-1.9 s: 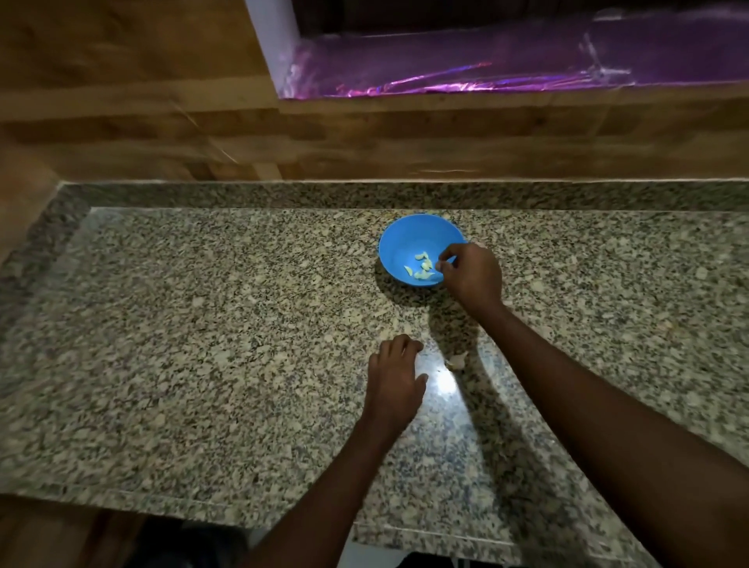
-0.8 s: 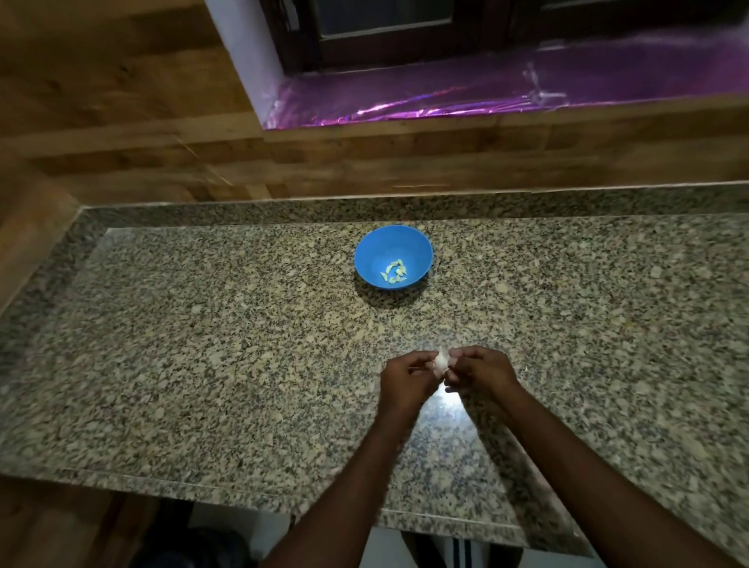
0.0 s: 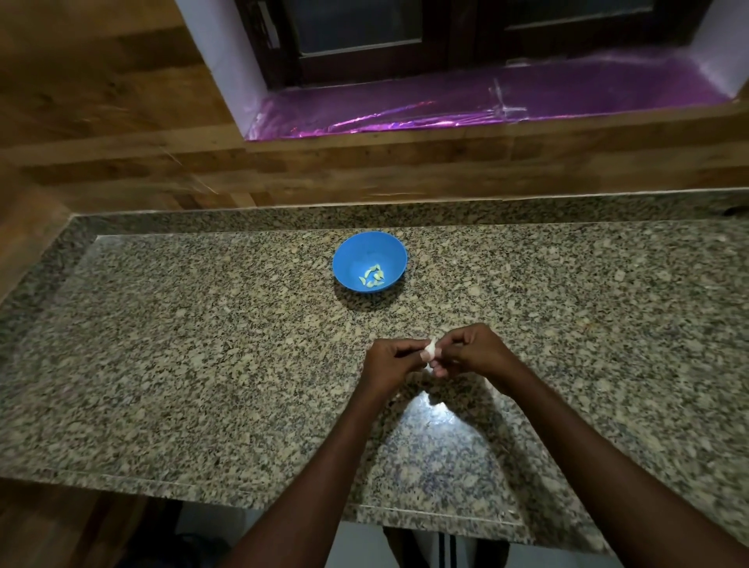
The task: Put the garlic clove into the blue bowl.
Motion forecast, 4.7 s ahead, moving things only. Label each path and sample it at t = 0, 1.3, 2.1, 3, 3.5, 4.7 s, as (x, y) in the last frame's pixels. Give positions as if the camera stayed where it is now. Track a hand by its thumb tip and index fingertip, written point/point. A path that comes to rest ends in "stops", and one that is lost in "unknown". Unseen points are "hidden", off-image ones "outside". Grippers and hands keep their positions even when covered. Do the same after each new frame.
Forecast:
partial garlic bulb: (429, 350) (399, 342) stops
small garlic clove: hidden (470, 357) (448, 370) (445, 371) (458, 361) (453, 377)
left hand: (428, 357)/(429, 341) (391, 344)/(393, 331) (420, 394)/(411, 359) (442, 370)/(444, 369) (453, 366)/(454, 361) (432, 372)/(431, 370)
right hand: (437, 354)/(436, 358) (460, 378)/(459, 374) (457, 379)/(452, 378) (452, 371)/(452, 370) (462, 362)/(468, 374) (454, 380)/(460, 387)

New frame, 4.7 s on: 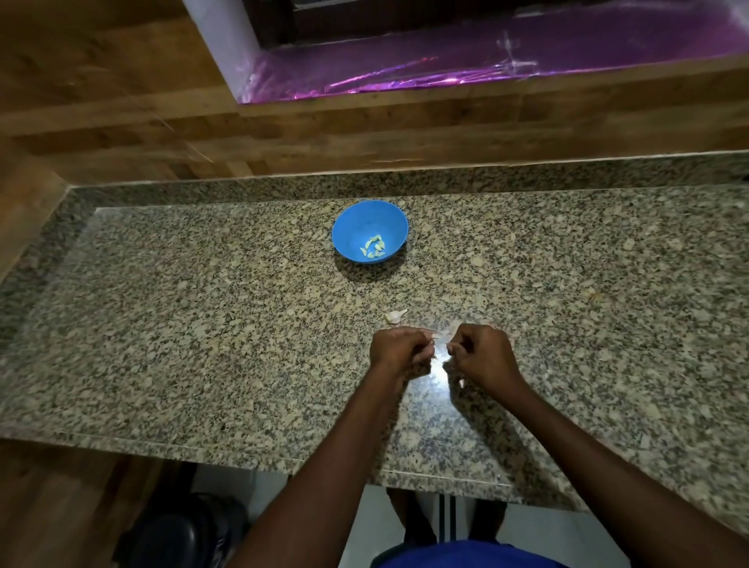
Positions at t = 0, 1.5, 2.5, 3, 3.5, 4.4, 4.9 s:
small garlic clove: (452, 347) (438, 351) (437, 350) (446, 353) (456, 317) hidden hidden
thin sliver of garlic skin: hidden hidden hidden (423, 347) hidden hidden (283, 418)
left hand: (431, 342)/(430, 340) (429, 347)/(431, 351) (431, 352)/(433, 346) (418, 348)/(419, 349) (410, 353)/(414, 332) (429, 375)/(435, 375) (279, 417)/(276, 413)
right hand: (453, 350)/(459, 356) (445, 349)/(445, 359) (441, 359)/(443, 354) (450, 358)/(449, 351) (454, 317)/(452, 311) (460, 361)/(457, 365) (305, 402)/(297, 399)

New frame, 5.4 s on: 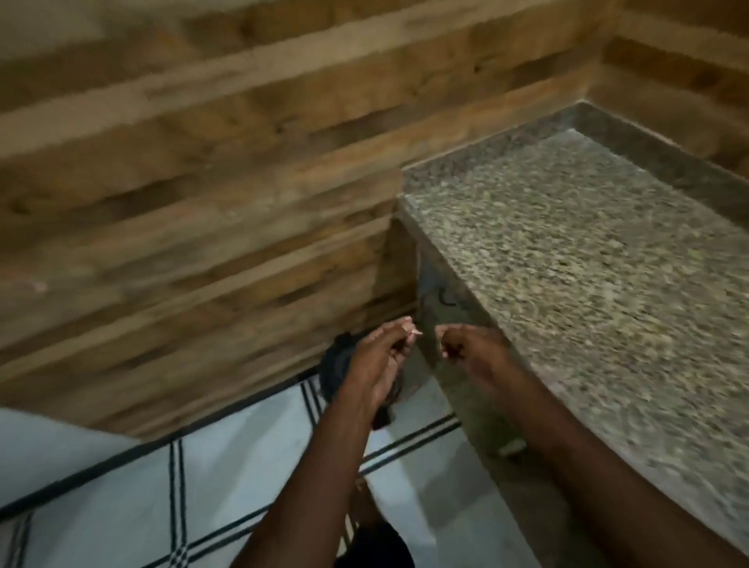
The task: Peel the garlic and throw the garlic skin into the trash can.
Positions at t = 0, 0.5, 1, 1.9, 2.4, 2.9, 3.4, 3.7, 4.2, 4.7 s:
thin sliver of garlic skin: (415, 331) (306, 327) (329, 363) hidden hidden hidden hidden hidden hidden hidden
left hand: (409, 332)/(412, 326) (301, 328)/(302, 323) (328, 368)/(329, 364) (343, 361)/(345, 358) (360, 320)/(367, 316) (623, 426)/(636, 427) outside outside outside outside
right hand: (443, 341)/(437, 336) (337, 331)/(334, 333) (349, 361)/(349, 360) (358, 353)/(365, 363) (382, 319)/(380, 319) (673, 439)/(659, 433) outside outside outside outside

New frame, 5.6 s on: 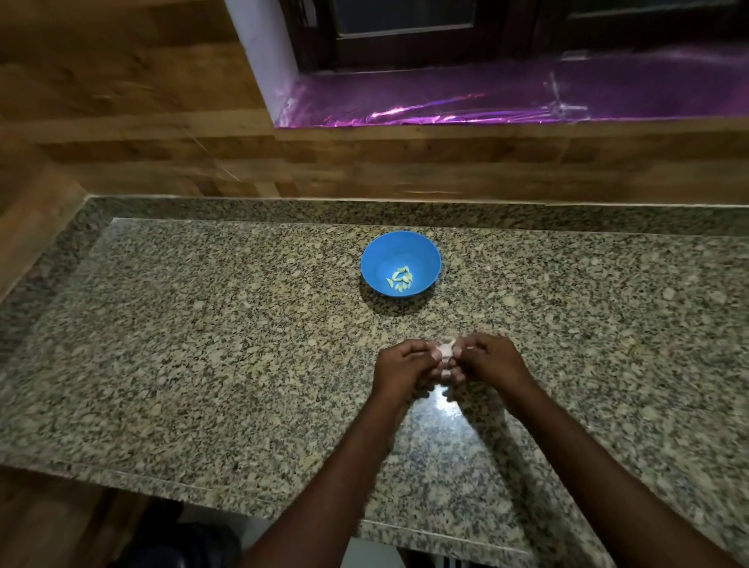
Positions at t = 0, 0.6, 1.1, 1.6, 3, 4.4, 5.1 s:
partial garlic bulb: (446, 350) (453, 356) (417, 355) (410, 358) stops
pinkish garlic clove: hidden hidden (457, 363) (459, 364) (460, 377) (464, 376) (458, 379)
left hand: (439, 358)/(437, 352) (449, 360)/(444, 355) (419, 359)/(414, 354) (392, 400)/(395, 377) (460, 381)/(459, 385) (458, 377)/(452, 382) (454, 378)/(452, 385)
right hand: (457, 354)/(455, 352) (459, 358)/(459, 362) (458, 371)/(458, 371) (467, 367)/(462, 368) (469, 376)/(469, 377) (478, 390)/(479, 399) (462, 380)/(469, 390)

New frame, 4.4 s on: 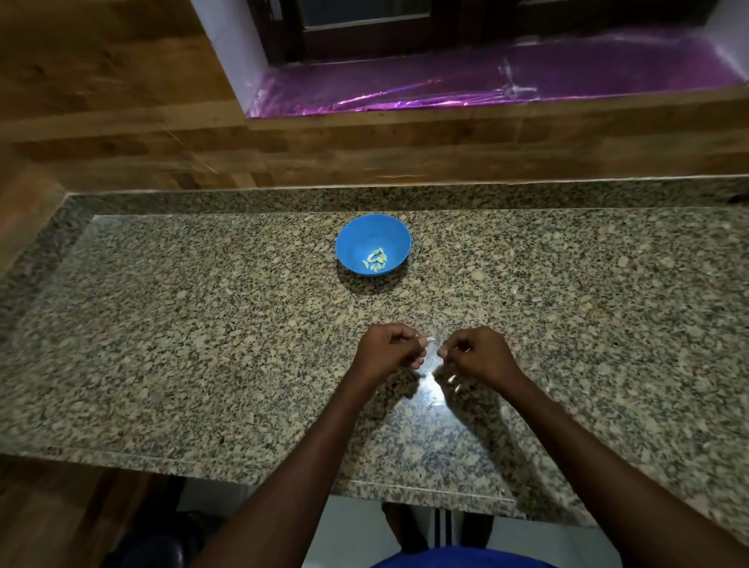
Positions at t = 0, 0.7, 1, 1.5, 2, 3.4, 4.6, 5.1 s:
pinkish garlic clove: (429, 341) (424, 343) (427, 346) (430, 342) (432, 342) (441, 346) (446, 336) (450, 357)
left hand: (423, 341)/(419, 348) (420, 343)/(419, 349) (422, 351)/(424, 354) (423, 345)/(421, 343) (426, 345)/(423, 343) (433, 343)/(438, 340) (437, 336)/(439, 332) (430, 339)/(432, 334)
right hand: (444, 354)/(445, 361) (427, 344)/(434, 353) (432, 346)/(440, 356) (439, 340)/(431, 352) (434, 342)/(431, 348) (445, 351)/(443, 353) (451, 343)/(459, 348) (452, 351)/(451, 364)

